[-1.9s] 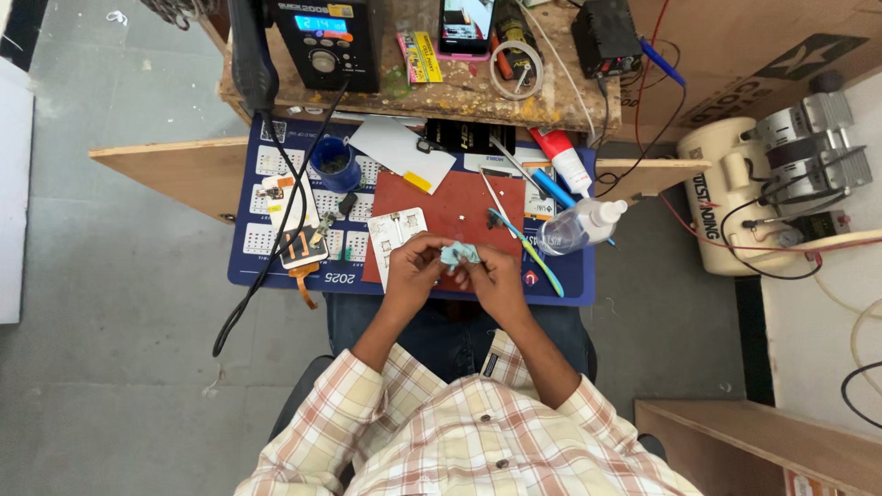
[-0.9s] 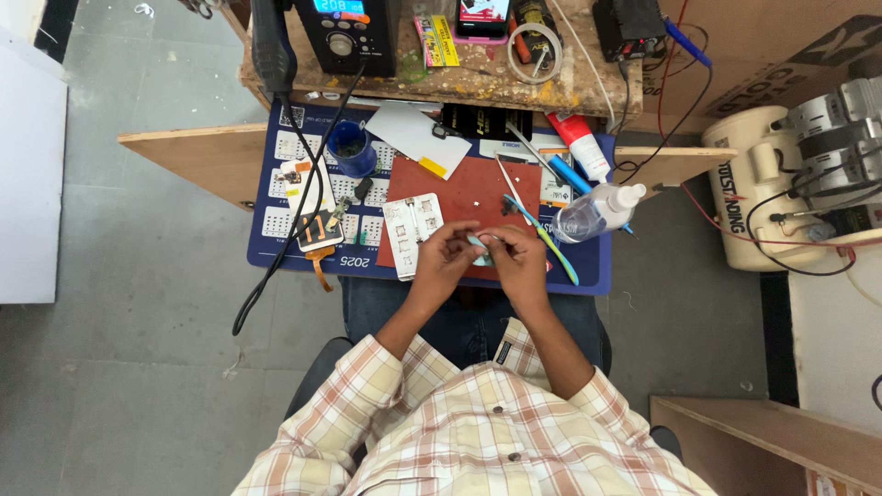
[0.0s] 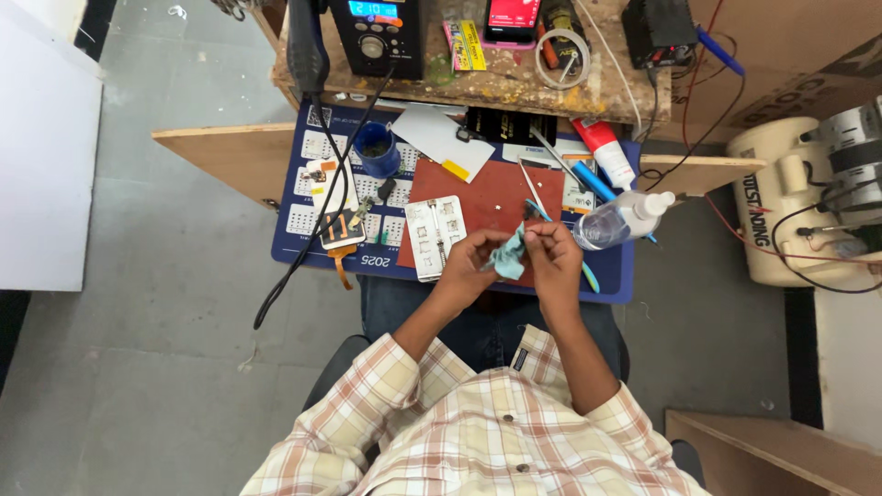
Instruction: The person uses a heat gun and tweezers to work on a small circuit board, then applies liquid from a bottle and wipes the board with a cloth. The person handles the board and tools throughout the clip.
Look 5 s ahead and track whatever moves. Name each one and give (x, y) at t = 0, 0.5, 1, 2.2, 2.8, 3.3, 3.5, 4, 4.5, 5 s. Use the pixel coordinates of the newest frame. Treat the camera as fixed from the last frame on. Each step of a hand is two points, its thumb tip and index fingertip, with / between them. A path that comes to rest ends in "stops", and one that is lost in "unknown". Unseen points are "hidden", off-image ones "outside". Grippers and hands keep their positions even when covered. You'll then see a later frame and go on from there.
light blue cloth: (509, 255) (490, 251) (470, 230) (506, 244) (497, 258) (491, 245) (490, 245) (496, 244) (484, 245) (494, 252)
small circuit board: (487, 249) (491, 237) (496, 225) (508, 241) (497, 247) (487, 253) (484, 255) (491, 253) (499, 251) hidden
left hand: (506, 267)/(510, 244) (489, 249)/(485, 253) (471, 227)/(477, 231) (486, 237)/(504, 252) (500, 251)/(490, 260) (495, 249)/(489, 247) (497, 246)/(490, 250) (495, 246)/(499, 248) (494, 247)/(497, 249) (501, 262)/(503, 250)
right hand: (527, 233)/(526, 233) (507, 253)/(506, 248) (525, 238)/(525, 230) (509, 247)/(524, 235) (510, 262)/(511, 247) (493, 271)/(504, 234) (493, 270)/(503, 237) (505, 254)/(512, 242) (495, 259)/(501, 243) (518, 247)/(526, 239)

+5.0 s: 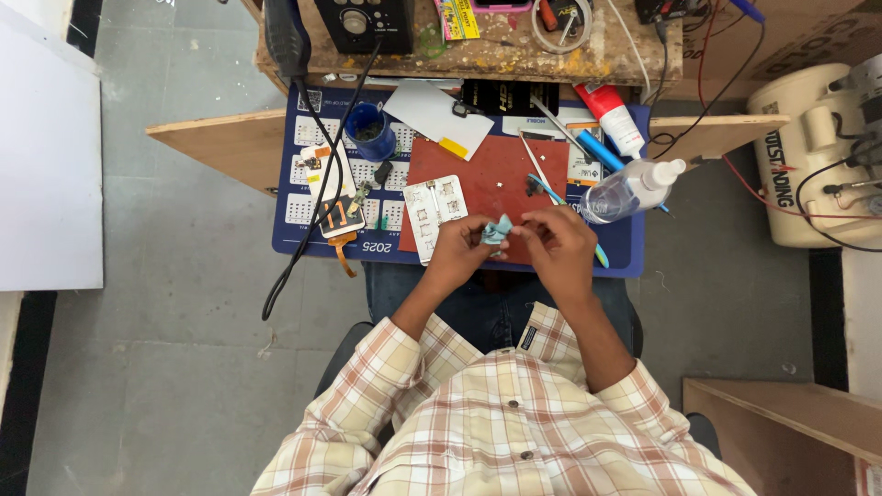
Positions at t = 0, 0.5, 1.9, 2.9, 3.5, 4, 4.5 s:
light blue cloth: (496, 231) (495, 244) (439, 186) stops
small circuit board: hidden hidden (531, 222) (547, 259) (540, 269) (548, 249) (559, 232)
left hand: (504, 241)/(506, 229) (485, 250)/(497, 239) (455, 204)/(427, 163) (528, 285)/(512, 246) (521, 279)/(506, 251) (508, 249)/(511, 260) (460, 190)/(457, 187)
right hand: (520, 226)/(527, 216) (512, 239)/(506, 228) (549, 219)/(539, 207) (576, 262)/(579, 240) (580, 270)/(576, 262) (573, 257)/(573, 231) (576, 240)/(578, 226)

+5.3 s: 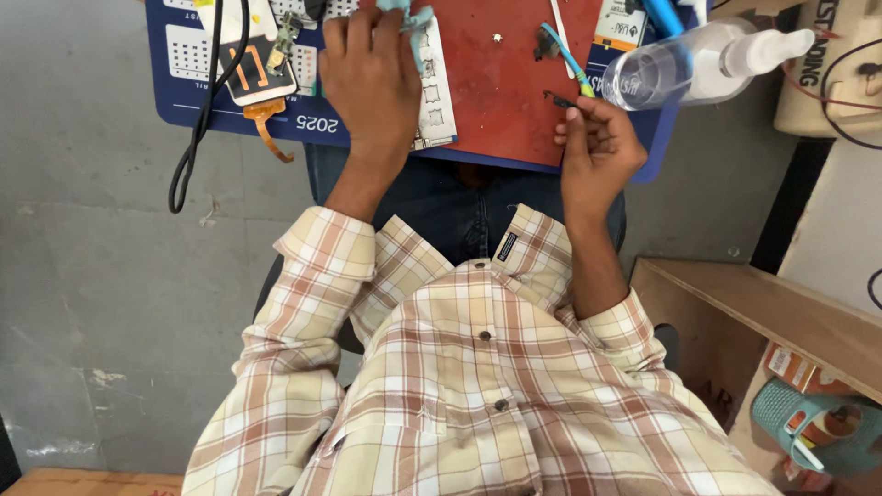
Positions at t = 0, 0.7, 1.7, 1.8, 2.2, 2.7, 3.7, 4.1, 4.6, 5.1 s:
light blue cloth: (408, 17) (475, 50) (429, 151) (481, 131) (479, 61) (516, 18) (508, 116) (505, 103) (489, 107) (475, 57)
small circuit board: (561, 101) (566, 100) (375, 97) (406, 107) (428, 143) (425, 143) (420, 144) hidden hidden hidden
left hand: (409, 30)/outside (475, 97)/(483, 75) (385, 97)/(403, 120) (424, 113)/(412, 122) (427, 151)/(421, 145) (429, 156)/(422, 148) (438, 156)/(409, 155) outside unknown
right hand: (574, 111)/(580, 103) (578, 112)/(584, 108) (445, 143)/(442, 116) (489, 127)/(495, 111) (511, 62)/(489, 52) (545, 33)/(527, 28) (513, 111)/(513, 103) (500, 99)/(513, 82) (492, 108)/(496, 89) (478, 59)/(479, 43)

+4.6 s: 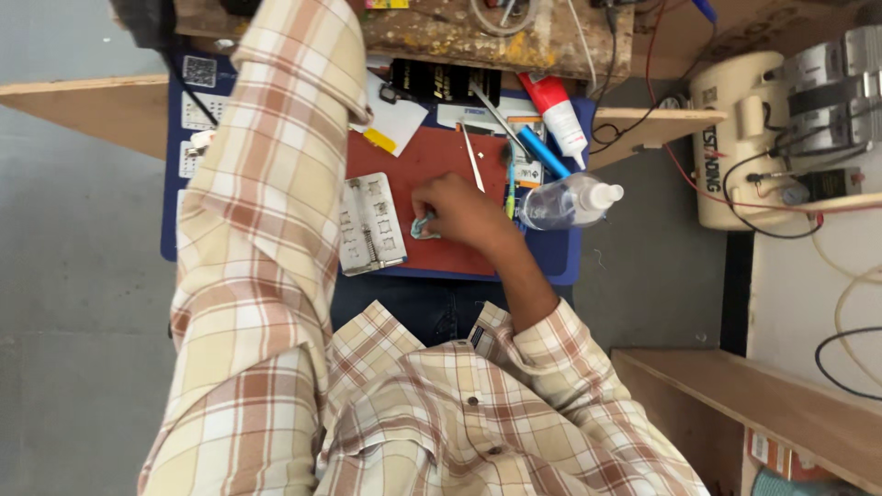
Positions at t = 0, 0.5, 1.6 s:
light blue cloth: (425, 227) (411, 191) (462, 146)
right hand: (429, 226)/(431, 212) (416, 188)/(415, 177) (463, 164)/(467, 156)

